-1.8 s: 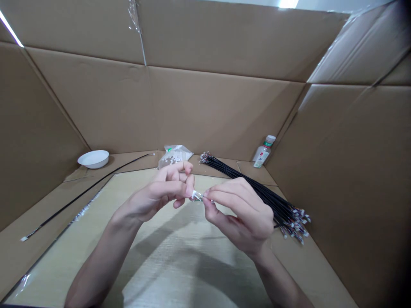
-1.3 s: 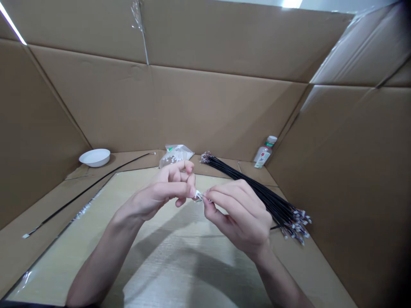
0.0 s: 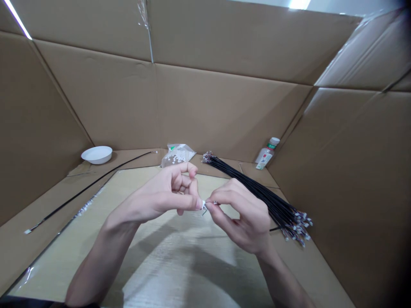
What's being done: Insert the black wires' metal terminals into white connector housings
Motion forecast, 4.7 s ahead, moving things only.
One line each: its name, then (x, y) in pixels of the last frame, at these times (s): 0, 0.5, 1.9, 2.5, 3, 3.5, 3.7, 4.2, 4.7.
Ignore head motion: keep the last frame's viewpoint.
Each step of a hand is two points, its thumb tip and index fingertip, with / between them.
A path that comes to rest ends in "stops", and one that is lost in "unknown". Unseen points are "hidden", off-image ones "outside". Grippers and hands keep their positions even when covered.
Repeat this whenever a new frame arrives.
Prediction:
white connector housing: (203, 204) (205, 207) hidden (203, 188) (210, 188) (214, 184) (215, 184) (215, 184) (221, 187)
black cable with metal terminals: (272, 230) (232, 234) (255, 244) (286, 245) (240, 232) (239, 218) (229, 189) (237, 219) (243, 223)
right hand: (209, 203)/(208, 210) (209, 203)/(213, 211) (217, 187)/(218, 190) (209, 193)/(210, 196) (216, 185)/(214, 192) (224, 189)/(227, 195) (226, 191)/(230, 197) (224, 190)/(226, 196) (225, 187)/(227, 195)

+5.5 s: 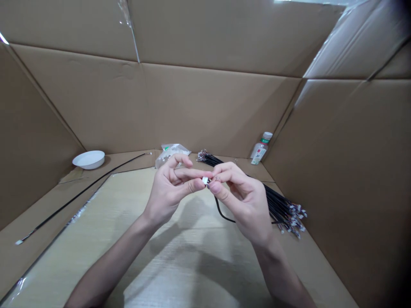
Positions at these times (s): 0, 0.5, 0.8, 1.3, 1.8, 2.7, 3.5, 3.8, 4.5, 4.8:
white connector housing: (205, 181) (207, 182) (206, 186) (198, 179) (197, 182) (195, 185) (199, 178) stops
black cable with metal terminals: (229, 219) (226, 219) (270, 221) (227, 226) (234, 237) (239, 244) (267, 221) (272, 224) (269, 223) (264, 225)
left hand: (207, 181)/(188, 168) (209, 183)/(189, 171) (208, 184)/(187, 176) (198, 184)/(205, 177) (196, 183)/(204, 180) (197, 188)/(200, 182) (201, 184)/(200, 170) (202, 179)/(198, 169) (202, 179)/(198, 173) (202, 177)/(196, 172)
right hand: (209, 184)/(211, 190) (210, 185)/(212, 192) (212, 189)/(209, 193) (203, 185)/(204, 191) (200, 186)/(202, 190) (202, 186)/(205, 185) (208, 182)/(208, 185) (208, 187)/(208, 189) (207, 185)/(208, 189) (206, 184)/(206, 186)

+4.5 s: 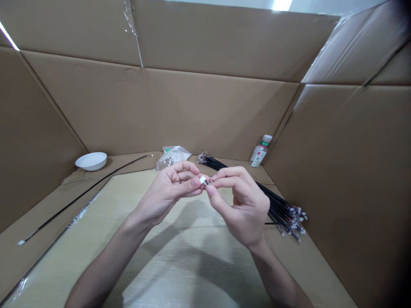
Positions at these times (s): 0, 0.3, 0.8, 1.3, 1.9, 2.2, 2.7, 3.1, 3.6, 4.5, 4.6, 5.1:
white connector housing: (203, 180) (202, 178) (205, 182) (209, 186) (210, 178) (202, 180) (196, 184) (197, 186) (203, 184) (208, 182) stops
black cable with metal terminals: (268, 223) (264, 225) (222, 214) (268, 223) (222, 219) (223, 227) (220, 224) (220, 223) (228, 227) (226, 218) stops
left hand: (204, 180)/(200, 174) (203, 179)/(197, 173) (206, 182)/(205, 181) (209, 187)/(210, 185) (207, 179)/(197, 169) (199, 179)/(197, 167) (193, 184)/(202, 183) (197, 187)/(199, 187) (204, 184)/(204, 181) (209, 184)/(205, 184) (210, 185)/(207, 186) (209, 187)/(208, 187)
right hand: (208, 186)/(209, 190) (207, 185)/(207, 187) (209, 184)/(209, 189) (214, 187)/(211, 191) (212, 180)/(213, 187) (204, 185)/(207, 190) (197, 188)/(199, 192) (200, 186)/(200, 190) (208, 188)/(211, 194) (214, 184)/(214, 190) stops

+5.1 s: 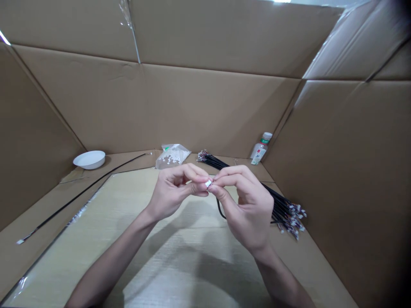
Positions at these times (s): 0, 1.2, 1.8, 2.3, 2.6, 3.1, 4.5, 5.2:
white connector housing: (208, 183) (193, 183) (196, 181) (196, 184) (194, 185) (197, 185) (202, 187) (202, 184)
black cable with metal terminals: (223, 216) (252, 219) (256, 220) (257, 221) (218, 211) (264, 221) (207, 193) (207, 190)
left hand: (208, 186)/(207, 186) (197, 180)/(194, 164) (198, 177)/(193, 154) (196, 180)/(199, 182) (194, 179)/(198, 184) (197, 179)/(199, 174) (204, 183)/(199, 189) (205, 183)/(199, 188)
right hand: (212, 183)/(211, 189) (196, 183)/(198, 187) (203, 181)/(224, 171) (204, 185)/(228, 178) (199, 183)/(219, 170) (206, 188)/(238, 180) (213, 195)/(226, 203) (215, 194)/(220, 205)

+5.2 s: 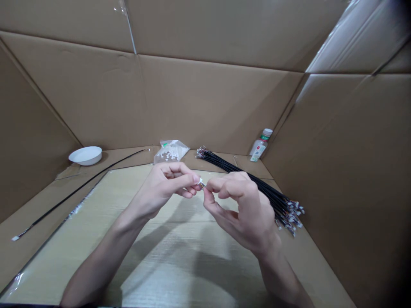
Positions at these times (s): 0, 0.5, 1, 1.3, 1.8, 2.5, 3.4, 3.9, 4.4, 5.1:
white connector housing: (200, 181) (200, 181) (199, 179) (199, 180) (200, 182) (190, 168) (199, 186) (192, 173) (195, 174) (204, 185)
black cable with metal terminals: (204, 187) (204, 186) (261, 219) (257, 219) (260, 219) (256, 218) (268, 218) (226, 220) (222, 220) (206, 195)
left hand: (203, 179)/(197, 185) (203, 178)/(198, 184) (202, 176)/(197, 183) (202, 177)/(198, 185) (203, 179)/(197, 186) (191, 165)/(189, 169) (199, 187)/(197, 192) (194, 169)/(194, 172) (197, 175)/(196, 173) (207, 182)/(203, 187)
right hand: (213, 191)/(218, 203) (213, 191)/(218, 202) (213, 181)/(224, 205) (211, 185)/(226, 213) (213, 185)/(227, 208) (199, 181)/(199, 180) (208, 199)/(212, 206) (200, 180)/(205, 186) (194, 181)/(197, 185) (212, 194)/(217, 205)

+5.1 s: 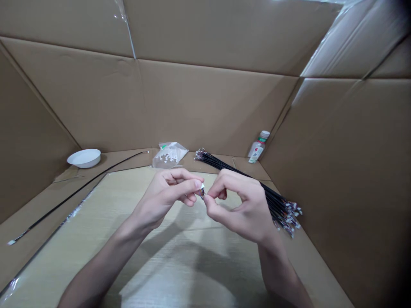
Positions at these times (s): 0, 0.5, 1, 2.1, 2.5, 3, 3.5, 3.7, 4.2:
black cable with metal terminals: (204, 197) (216, 220) (218, 221) (215, 214) (212, 212) stops
left hand: (205, 184)/(201, 188) (204, 183)/(200, 190) (204, 185)/(202, 190) (202, 178)/(201, 181) (202, 179)/(201, 181) (202, 178)/(201, 181) (199, 181)/(195, 187) (198, 184)/(197, 189) (197, 188)/(193, 194)
right hand: (209, 196)/(214, 207) (209, 192)/(214, 204) (212, 193)/(215, 205) (207, 185)/(208, 194) (207, 187)/(209, 199) (205, 187)/(206, 198) (203, 190)/(205, 201) (201, 190)/(204, 201) (201, 190)/(198, 197)

